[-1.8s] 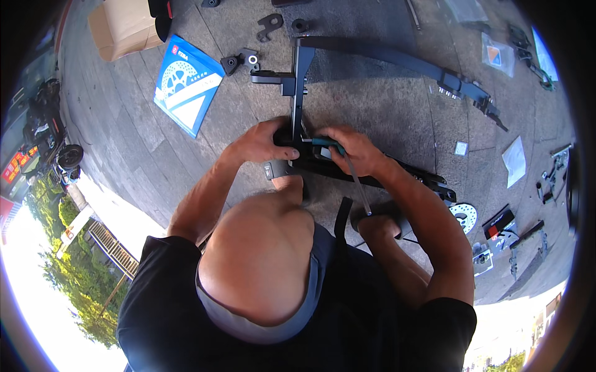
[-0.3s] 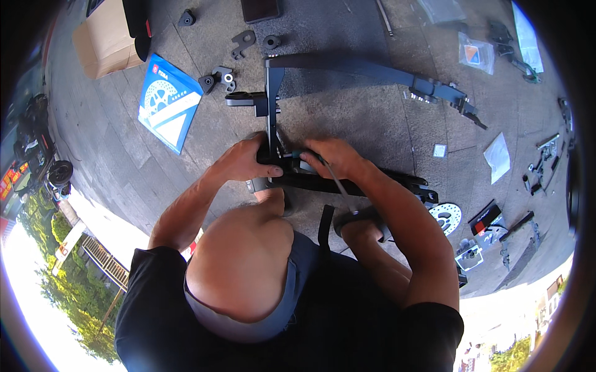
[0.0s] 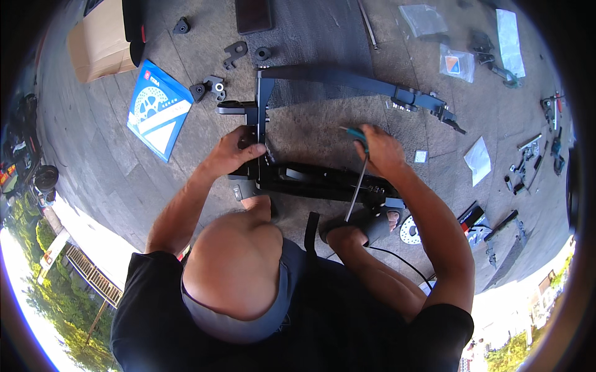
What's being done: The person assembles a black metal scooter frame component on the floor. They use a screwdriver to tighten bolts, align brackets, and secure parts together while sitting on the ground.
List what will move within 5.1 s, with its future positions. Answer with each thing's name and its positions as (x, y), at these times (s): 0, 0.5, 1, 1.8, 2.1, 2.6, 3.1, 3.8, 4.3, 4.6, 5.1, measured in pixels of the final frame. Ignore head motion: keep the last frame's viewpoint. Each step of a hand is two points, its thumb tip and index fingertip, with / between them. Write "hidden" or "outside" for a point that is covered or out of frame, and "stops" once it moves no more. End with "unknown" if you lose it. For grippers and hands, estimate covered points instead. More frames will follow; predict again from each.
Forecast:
black metal scooter swingarm frame: (262, 126) (263, 130) (266, 130) (275, 130) (278, 131) (276, 141) (275, 132) (277, 136) stops
teal T-handle hex wrench: (365, 154) (418, 147) (426, 145) (387, 142) stops
black oblong mounting bracket: (237, 109) (237, 93) (238, 83) (247, 91) (248, 87) (245, 86) (241, 86) stops
left hand: (263, 145)/(256, 135) (256, 102)/(259, 98) (265, 89)/(264, 84) (280, 102)/(277, 96) (284, 99)/(276, 91) (284, 96)/(277, 87) (254, 84)/(271, 93) (256, 97)/(271, 93) (261, 98)/(271, 91) stops
right hand: (360, 143)/(365, 132) (417, 141)/(439, 130) (429, 161)/(438, 139) (386, 115)/(383, 75) (358, 106)/(351, 68) (358, 97)/(352, 70) (356, 93)/(354, 69) stops

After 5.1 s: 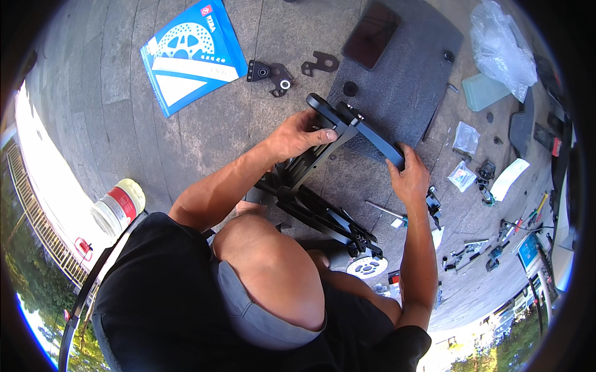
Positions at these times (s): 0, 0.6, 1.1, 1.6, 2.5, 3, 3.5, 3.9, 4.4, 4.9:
black oblong mounting bracket: (324, 111) (324, 111) (324, 111) (325, 111) (322, 114) (324, 112) (325, 110) (325, 111) (303, 135) (305, 136)

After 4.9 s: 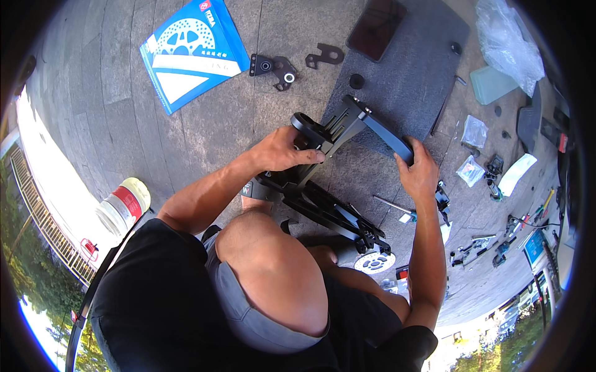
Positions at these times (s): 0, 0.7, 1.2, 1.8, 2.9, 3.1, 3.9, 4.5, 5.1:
black metal scooter swingarm frame: (327, 151) (317, 157) (316, 158) (315, 157) (314, 159) (315, 158) (313, 158) (311, 156) (312, 149)
teal T-handle hex wrench: (400, 207) (400, 207) (400, 207) (400, 207) (400, 207) (400, 207) (400, 207) (400, 207) (411, 213)
black oblong mounting bracket: (311, 130) (332, 105) (327, 108) (331, 105) (330, 105) (330, 105) (329, 105) (325, 110) (317, 96)
left hand: (323, 159)/(314, 140) (345, 134)/(330, 120) (340, 137)/(329, 121) (345, 133)/(332, 115) (347, 132)/(334, 115) (348, 132)/(335, 115) (343, 132)/(332, 115) (343, 137)/(330, 119) (330, 113)/(322, 107)

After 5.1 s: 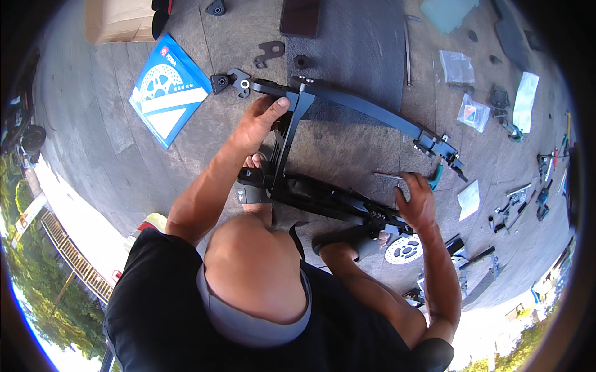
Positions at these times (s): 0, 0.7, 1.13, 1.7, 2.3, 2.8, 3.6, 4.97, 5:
black metal scooter swingarm frame: (286, 141) (278, 140) (276, 134) (269, 132) (265, 129) (270, 134) (271, 133) (268, 142) (267, 143)
teal T-handle hex wrench: (421, 180) (423, 180) (390, 168) (364, 142) (353, 126) (361, 129) stops
black oblong mounting bracket: (273, 90) (264, 92) (260, 89) (251, 88) (244, 85) (250, 88) stops
left hand: (285, 100)/(287, 100) (280, 105)/(281, 101) (280, 106)/(278, 97) (280, 97)/(271, 95) (278, 95)/(265, 92) (280, 96)/(273, 93) (266, 90)/(277, 90) (274, 86)/(271, 96) (273, 85)/(269, 96)
right hand: (400, 192)/(403, 173) (429, 185)/(431, 173) (392, 181)/(395, 171) (367, 132)/(362, 144) (359, 118)/(354, 128) (369, 121)/(362, 129) (371, 122)/(368, 135) (371, 121)/(369, 126) (371, 121)/(368, 126)

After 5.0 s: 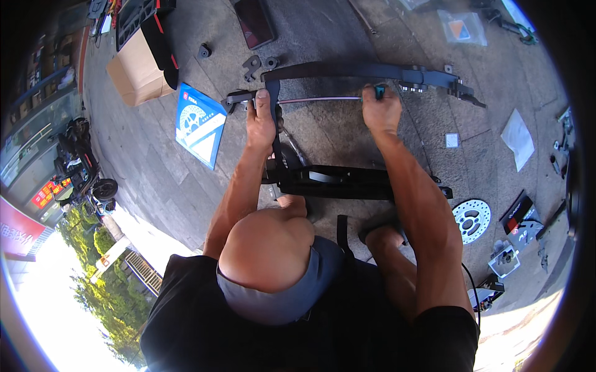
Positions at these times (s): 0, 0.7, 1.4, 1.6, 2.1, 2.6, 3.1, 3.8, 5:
black metal scooter swingarm frame: (277, 139) (274, 144) (289, 116) (295, 116) (295, 119) (296, 116) (301, 127) (299, 132) (301, 125)
teal T-handle hex wrench: (359, 98) (418, 190) (385, 94) (380, 85) (365, 92) (368, 81) (358, 82) (366, 82) (350, 95)
black oblong mounting bracket: (243, 98) (238, 98) (246, 35) (244, 34) (246, 33) (247, 29) (248, 34) (252, 35) (246, 39)
left hand: (258, 91)/(267, 101) (257, 93)/(264, 100) (287, 32)/(276, 49) (287, 32)/(279, 49) (287, 32)/(282, 52) (293, 30)/(283, 48) (301, 32)/(280, 42) (296, 32)/(289, 52) (289, 37)/(285, 59)
right hand: (365, 86)/(371, 94) (415, 220)/(415, 179) (380, 70)/(371, 78) (384, 48)/(370, 59) (376, 62)/(356, 69) (373, 46)/(357, 62) (365, 56)/(351, 70) (373, 57)/(360, 64) (353, 64)/(338, 68)

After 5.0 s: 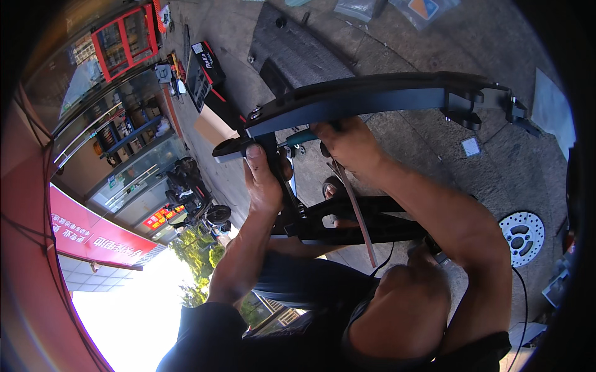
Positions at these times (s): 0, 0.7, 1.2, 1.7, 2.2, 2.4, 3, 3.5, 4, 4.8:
teal T-handle hex wrench: (324, 149) (320, 138) (335, 128) (318, 140) (337, 161) (331, 159) (336, 127) (338, 156) (341, 148) (338, 169)
right hand: (313, 126)/(314, 128) (310, 127)/(315, 120) (323, 120)/(326, 126) (309, 118)/(311, 116) (300, 122)/(309, 125) (301, 128)/(310, 123) (323, 115)/(328, 116) (307, 115)/(309, 111) (308, 109)/(308, 110) (311, 105)/(316, 108)

